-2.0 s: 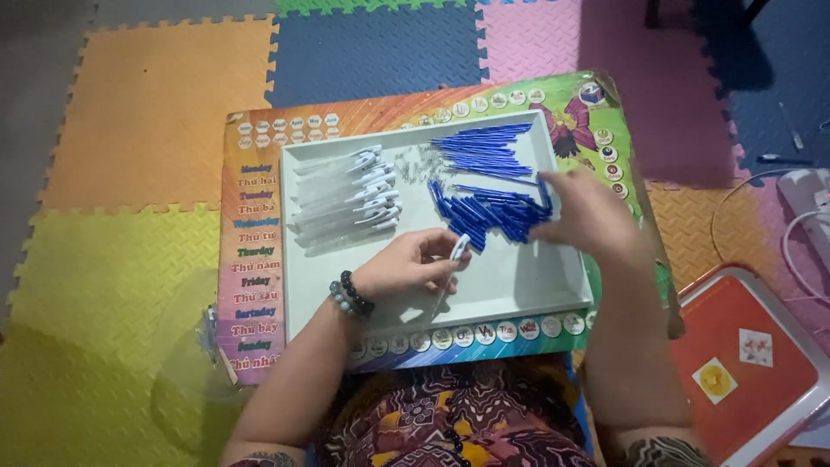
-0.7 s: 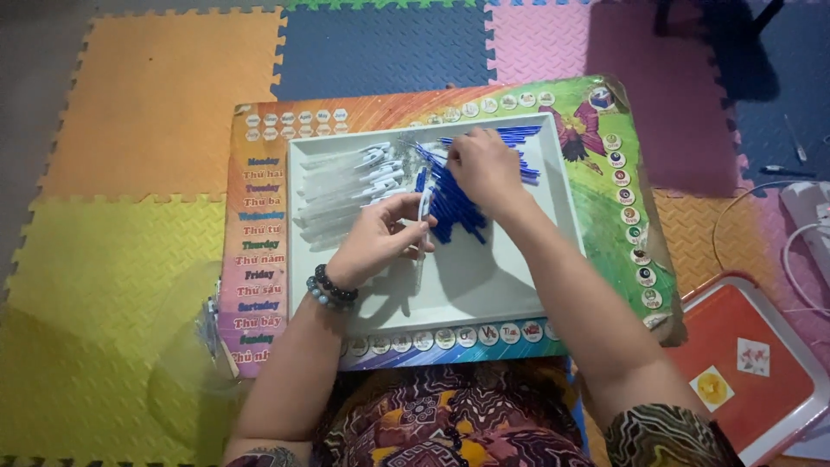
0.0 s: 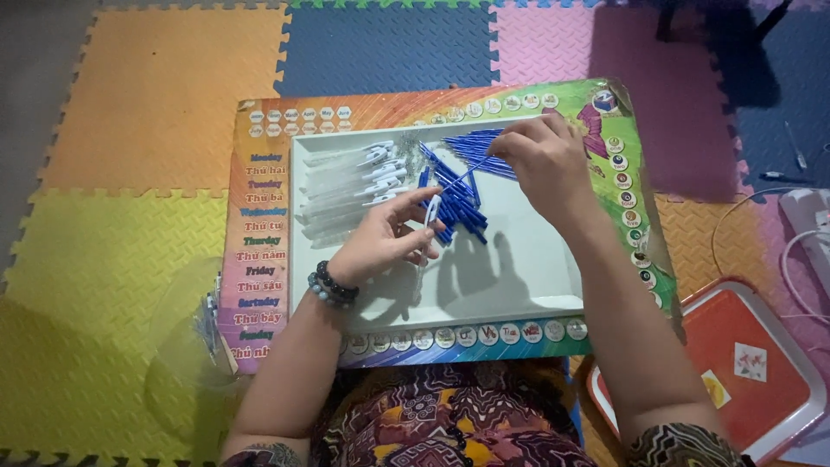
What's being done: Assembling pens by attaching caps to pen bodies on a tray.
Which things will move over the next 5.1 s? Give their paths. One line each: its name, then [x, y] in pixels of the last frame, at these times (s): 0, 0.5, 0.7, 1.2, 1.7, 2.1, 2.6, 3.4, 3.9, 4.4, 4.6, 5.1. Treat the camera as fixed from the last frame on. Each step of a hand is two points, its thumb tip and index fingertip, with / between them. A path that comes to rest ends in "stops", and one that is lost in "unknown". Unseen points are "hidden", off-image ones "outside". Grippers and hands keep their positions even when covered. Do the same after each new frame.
thin blue ink refill: [477, 161] [465, 183] [459, 180] hidden hidden hidden hidden hidden hidden hidden hidden hidden
short blue pen cap piece: hidden hidden hidden [475, 186] [467, 161] [455, 179] [459, 179] [455, 188] [456, 183] hidden hidden hidden
left hand: [428, 234]/[436, 187] [432, 242]/[444, 195] [435, 242]/[445, 197] [432, 228]/[428, 167] [424, 221]/[421, 168] [430, 233]/[431, 179] [434, 240]/[440, 189] [436, 230]/[442, 200] [433, 225]/[439, 202] [431, 232]/[438, 218] stops
right hand: [498, 147]/[492, 143] [488, 145]/[483, 150] [473, 138]/[462, 148] [485, 206]/[490, 195] [484, 178]/[485, 162] [477, 176]/[469, 167] [471, 180]/[470, 161] [463, 178]/[460, 170] [463, 177]/[460, 177] [468, 173]/[467, 176] stops

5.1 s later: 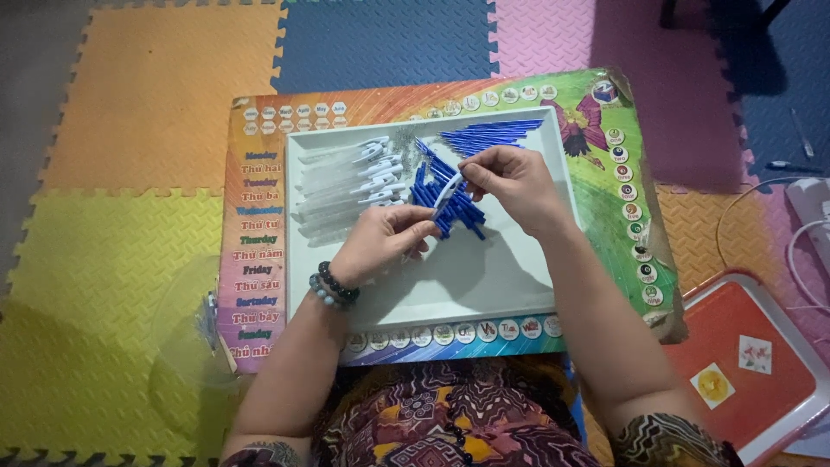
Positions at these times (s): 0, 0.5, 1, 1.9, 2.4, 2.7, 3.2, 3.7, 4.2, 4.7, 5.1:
clear pen barrel with white clip: [431, 218] [162, 266] hidden hidden hidden hidden hidden hidden hidden hidden hidden
clear pen barrel with white clip: hidden [353, 230] [353, 230] [368, 193] [438, 216] [435, 216] [428, 219] [427, 223] [433, 229] [425, 219] [426, 228]
thin blue ink refill: hidden hidden hidden hidden hidden hidden [482, 159] [461, 168] hidden hidden hidden
short blue pen cap piece: hidden hidden hidden hidden hidden hidden hidden hidden hidden [466, 204] [456, 167]
left hand: [430, 228]/[437, 215] [171, 291]/[164, 284] [148, 280]/[132, 268] [365, 199]/[374, 172] [443, 225]/[443, 196] [439, 222]/[438, 197] [431, 222]/[430, 199] [430, 225]/[431, 201] [435, 239]/[438, 213] [425, 222]/[418, 176] [426, 226]/[412, 164]
right hand: [467, 167]/[465, 169] [481, 179]/[480, 175] [467, 170]/[465, 167] [462, 165]/[452, 142] [456, 173]/[458, 162] [471, 168]/[466, 163] [504, 172]/[507, 164] [489, 152]/[484, 155] [466, 175]/[451, 166] [476, 219]/[474, 201] [481, 171]/[474, 161]

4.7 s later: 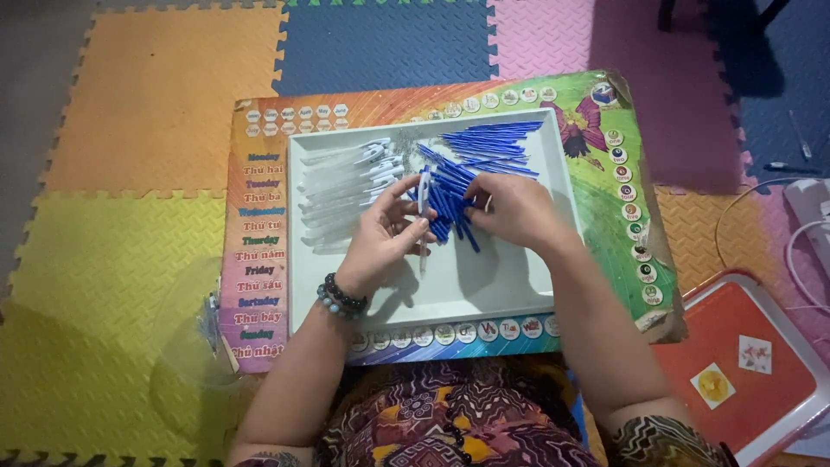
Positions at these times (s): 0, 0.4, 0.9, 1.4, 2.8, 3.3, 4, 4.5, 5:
clear pen barrel with white clip: [423, 218] [424, 227] [432, 231] [436, 234] [429, 227] [428, 228] [428, 237] [169, 250] hidden
short blue pen cap piece: [464, 202] [454, 166] [467, 165] [463, 178] hidden hidden hidden hidden hidden
left hand: [423, 221]/[416, 175] [425, 225]/[410, 163] [435, 241]/[426, 178] [437, 244]/[441, 197] [432, 231]/[435, 209] [433, 233]/[435, 212] [431, 237]/[439, 217] [180, 264]/[166, 247] [183, 307]/[167, 293]
right hand: [474, 217]/[473, 199] [480, 169]/[472, 159] [485, 156]/[489, 135] [472, 167]/[476, 153] [461, 180]/[459, 184] [460, 180]/[459, 187] [463, 188]/[461, 190] [471, 186]/[465, 178] [488, 394]/[492, 406]

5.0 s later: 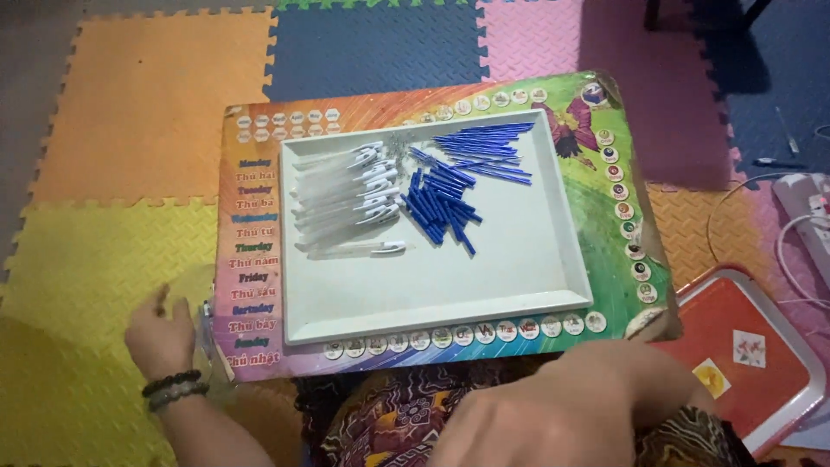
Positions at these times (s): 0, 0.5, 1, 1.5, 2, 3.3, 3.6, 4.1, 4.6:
clear pen barrel with white clip: [358, 250] [371, 247] [387, 222] [440, 211] [447, 221] [443, 219] [442, 220] [438, 221] [436, 221]
left hand: [180, 305]/[163, 291] [369, 271]/[383, 246] [382, 239]/[394, 214] [441, 219]/[438, 163] [444, 233]/[444, 180] [444, 229]/[443, 175] [443, 226]/[444, 174] [442, 223]/[434, 163] [440, 222]/[433, 164]
right hand: [489, 390]/[494, 402] [430, 145]/[435, 146] [440, 160]/[445, 156] [462, 161]/[466, 141] [450, 174]/[457, 162] [456, 175]/[456, 176] [455, 175]/[453, 176] [511, 160]/[511, 155] [513, 178]/[512, 173]

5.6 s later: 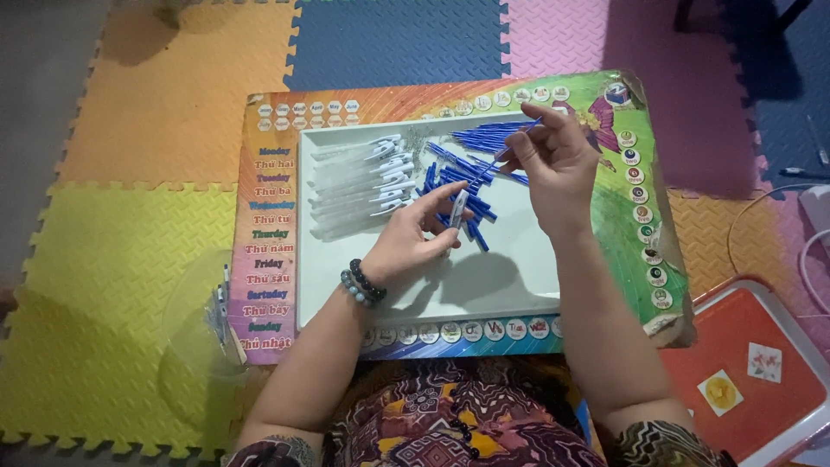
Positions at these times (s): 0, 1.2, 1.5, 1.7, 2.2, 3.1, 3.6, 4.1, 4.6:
short blue pen cap piece: hidden [474, 207] [472, 205] [471, 200] [463, 180] [476, 175] [473, 180] [465, 180] hidden
left hand: [452, 234]/[463, 180] [449, 223]/[450, 167] [447, 222]/[449, 165] [447, 222]/[450, 166] [441, 216]/[441, 165] [453, 233]/[462, 187] [453, 232]/[462, 187] stops
right hand: [517, 134]/[527, 107] [488, 206]/[486, 205] [485, 208]/[483, 202] [488, 211]/[479, 193] [482, 186]/[481, 178] [483, 160]/[486, 146] [478, 167]/[483, 159] [471, 175]/[469, 174] [470, 177]/[465, 176]

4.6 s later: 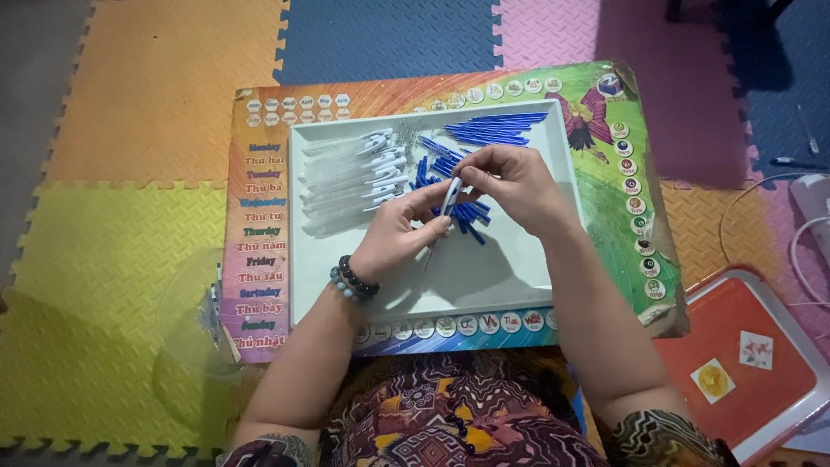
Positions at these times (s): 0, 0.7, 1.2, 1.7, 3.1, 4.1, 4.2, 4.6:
clear pen barrel with white clip: [441, 219] [147, 207] hidden hidden hidden hidden hidden hidden
clear pen barrel with white clip: hidden [357, 216] [357, 216] [361, 213] [421, 198] [426, 205] [426, 205] [433, 219]
left hand: [443, 222]/[451, 179] [168, 218]/[148, 194] [200, 296]/[187, 285] [347, 225]/[351, 209] [415, 208]/[427, 188] [421, 221]/[431, 192] [421, 220]/[431, 193] [425, 231]/[436, 204]
right hand: [462, 171]/[458, 170] [453, 164]/[443, 148] [447, 158]/[452, 159] [460, 162]/[460, 158] [465, 162]/[457, 144] [483, 158]/[476, 151] [482, 157]/[476, 152] [479, 158]/[483, 142]

